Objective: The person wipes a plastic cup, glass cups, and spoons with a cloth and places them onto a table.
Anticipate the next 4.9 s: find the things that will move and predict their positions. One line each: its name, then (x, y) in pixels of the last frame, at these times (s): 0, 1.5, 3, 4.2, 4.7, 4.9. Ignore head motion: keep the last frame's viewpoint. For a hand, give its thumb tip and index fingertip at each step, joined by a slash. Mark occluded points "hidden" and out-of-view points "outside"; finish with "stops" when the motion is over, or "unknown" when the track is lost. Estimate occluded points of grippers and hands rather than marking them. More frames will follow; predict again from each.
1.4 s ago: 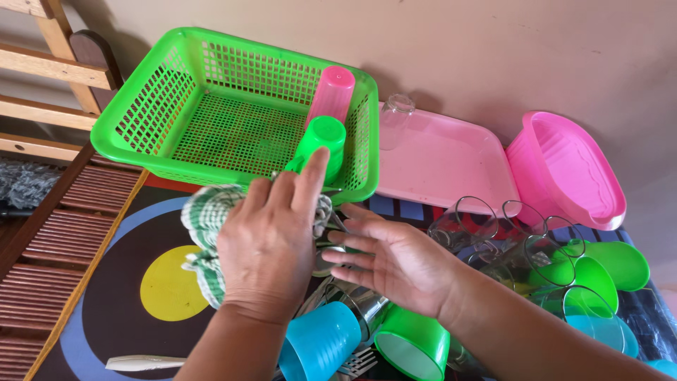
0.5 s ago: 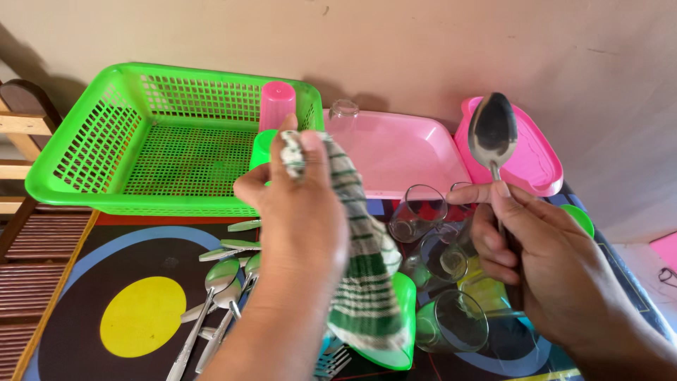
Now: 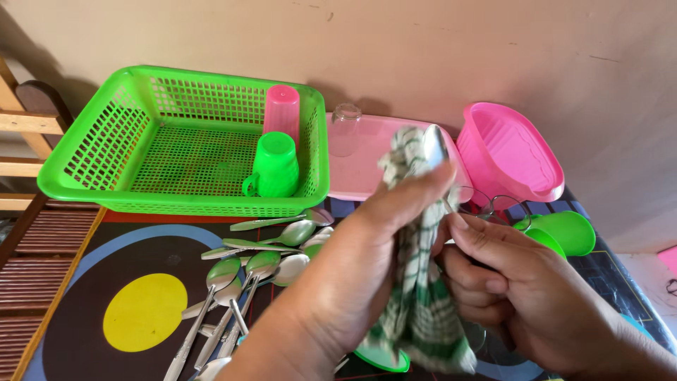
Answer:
green and white checked cloth: (420, 259) (395, 256) (389, 222) (371, 230) (372, 235) (364, 208)
metal spoon: (449, 206) (420, 245) (418, 238) (437, 230) (430, 235) (417, 228)
left hand: (423, 173)/(434, 178) (423, 194)/(421, 195) (396, 188)/(400, 198) (386, 217)/(383, 197) (392, 205)/(387, 180) (359, 146)/(350, 139)
right hand: (465, 220)/(452, 253) (427, 255)/(417, 290) (433, 258)/(414, 280) (478, 237)/(469, 253) (477, 251)/(480, 276) (451, 256)/(457, 280)

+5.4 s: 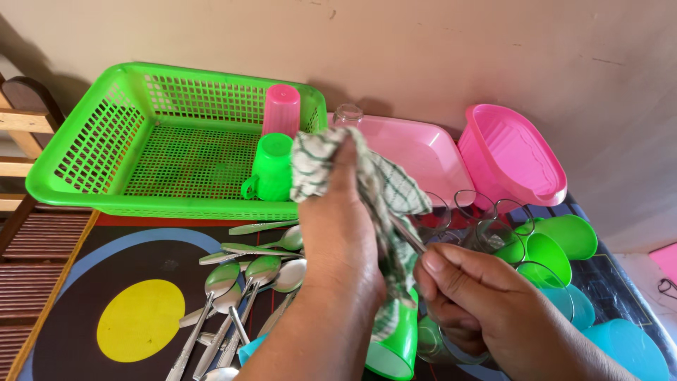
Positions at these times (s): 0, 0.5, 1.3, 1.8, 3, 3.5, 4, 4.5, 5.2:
green and white checked cloth: (376, 206) (387, 242) (375, 249) (400, 224) (392, 210) (376, 206) (380, 224) (366, 207) (380, 218)
metal spoon: (415, 241) (413, 246) (405, 258) (416, 241) (415, 221) (409, 238) (411, 246) (436, 226) (440, 220)
left hand: (353, 142)/(363, 140) (385, 183)/(383, 183) (368, 188)/(360, 189) (396, 184)/(373, 181) (364, 156)/(388, 167) (378, 161)/(373, 177) (376, 181)/(372, 187) (370, 202)/(371, 179) (394, 187)/(390, 172)
right hand: (436, 262)/(439, 299) (428, 266)/(432, 295) (424, 276)/(419, 302) (427, 250)/(418, 273) (432, 233)/(440, 258) (427, 250)/(426, 282) (422, 257)/(427, 290) (469, 239)/(473, 264) (466, 233)/(464, 259)

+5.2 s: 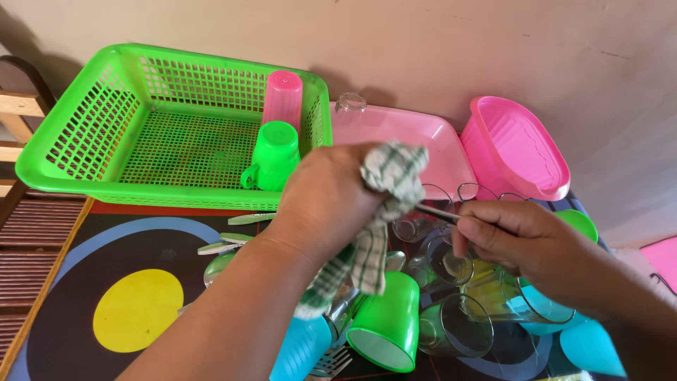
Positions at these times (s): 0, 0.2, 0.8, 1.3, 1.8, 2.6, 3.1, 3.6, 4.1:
green and white checked cloth: (379, 212) (365, 187) (393, 201) (464, 260) (467, 267) (361, 189) (369, 201) (377, 203) (390, 218)
metal spoon: (439, 214) (413, 205) (396, 185) (474, 201) (469, 192) (402, 225) (411, 232) (413, 239) (421, 240)
left hand: (393, 180)/(389, 164) (363, 115)/(358, 112) (389, 156)/(394, 166) (474, 247)/(450, 258) (464, 245)/(440, 254) (371, 138)/(359, 118) (371, 145)/(369, 149) (366, 159)/(365, 171) (398, 175)/(391, 167)
right hand: (466, 226)/(464, 253) (442, 231)/(437, 262) (425, 234)/(411, 253) (494, 148)/(476, 168) (474, 174)/(455, 189) (426, 233)/(444, 289) (436, 247)/(446, 296) (436, 250)/(448, 298) (441, 249)/(455, 297)

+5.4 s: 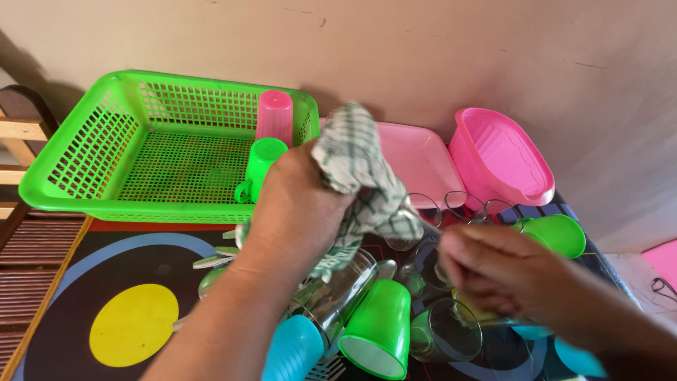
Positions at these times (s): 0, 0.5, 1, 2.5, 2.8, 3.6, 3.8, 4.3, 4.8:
green and white checked cloth: (358, 188) (401, 232) (400, 226) (357, 201) (366, 221) (409, 211) (378, 213) (381, 202) (369, 169)
metal spoon: (432, 231) (452, 235) (453, 231) (396, 240) (400, 242) (416, 190) (420, 231) (420, 229) (412, 228)
left hand: (361, 169)/(359, 155) (383, 217)/(396, 184) (388, 200)/(397, 172) (342, 147)/(349, 152) (366, 169)/(359, 157) (381, 172)/(424, 180) (339, 117)/(373, 138) (347, 122)/(384, 128) (376, 146)/(361, 146)
right hand: (456, 240)/(467, 279) (482, 246)/(494, 277) (482, 241)/(490, 271) (419, 267)/(425, 307) (424, 264)/(433, 304) (463, 239)/(508, 274) (455, 247)/(498, 280) (449, 242)/(474, 281) (436, 250)/(453, 297)

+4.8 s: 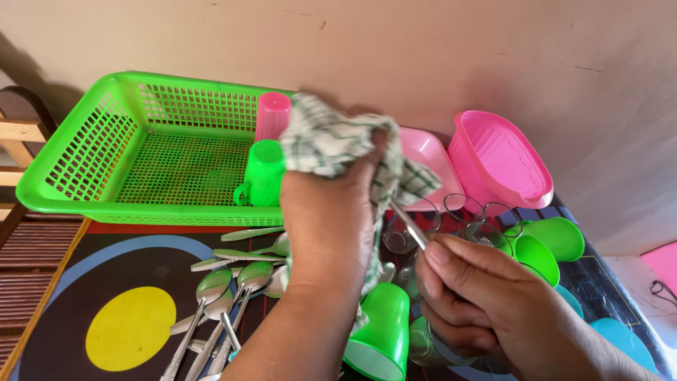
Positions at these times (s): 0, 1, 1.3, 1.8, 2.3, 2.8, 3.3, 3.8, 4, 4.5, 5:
green and white checked cloth: (370, 169) (405, 228) (381, 181) (396, 211) (524, 262) (515, 236) (507, 225) (517, 239) (506, 233) (390, 245) (148, 335)
metal spoon: (413, 230) (453, 233) (405, 236) (379, 179) (517, 187) hidden hidden hidden hidden (462, 192) (462, 192)
left hand: (378, 146)/(363, 146) (402, 205)/(397, 174) (340, 151)/(350, 143) (377, 172)/(390, 200) (517, 268)/(489, 285) (499, 205)/(495, 217) (509, 167)/(495, 182) (503, 185)/(502, 198) (495, 181)/(504, 191) (381, 164)/(400, 174) (206, 298)/(187, 282)
right hand: (437, 252)/(454, 300) (473, 247)/(483, 276) (426, 256)/(425, 295) (432, 261)/(410, 262) (537, 175)/(519, 176) (505, 200)/(486, 204) (497, 180)/(485, 184) (502, 177)/(488, 182) (509, 172)/(492, 176) (407, 199)/(375, 206) (242, 285)/(223, 288)

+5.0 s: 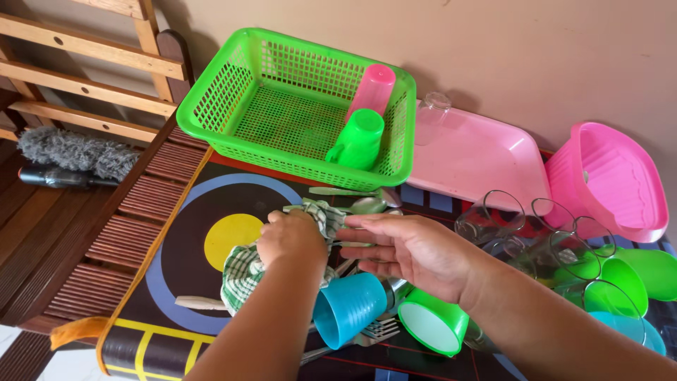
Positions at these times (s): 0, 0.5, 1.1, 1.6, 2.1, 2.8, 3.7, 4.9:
green and white checked cloth: (264, 259) (303, 241) (300, 218) (341, 158) (475, 201) (577, 161) (552, 162) (537, 179)
metal spoon: hidden hidden hidden (406, 196) (527, 201) (586, 202) (579, 235) hidden
ribbed blue plastic cup: (349, 309) (349, 309) (350, 332) (375, 309) (375, 309) hidden hidden hidden
left hand: (310, 237)/(294, 224) (288, 208)/(280, 204) (297, 182)/(278, 172) (336, 131)/(320, 118) (457, 128)/(426, 158) (598, 204)/(607, 177) (559, 120)/(547, 124) (546, 132)/(531, 148)
right hand: (367, 219)/(343, 223) (323, 277)/(305, 290) (344, 347)/(326, 322) (403, 206)/(396, 194) (528, 183)/(504, 181) (596, 180)/(598, 203) (563, 199)/(542, 200) (562, 222)/(550, 217)

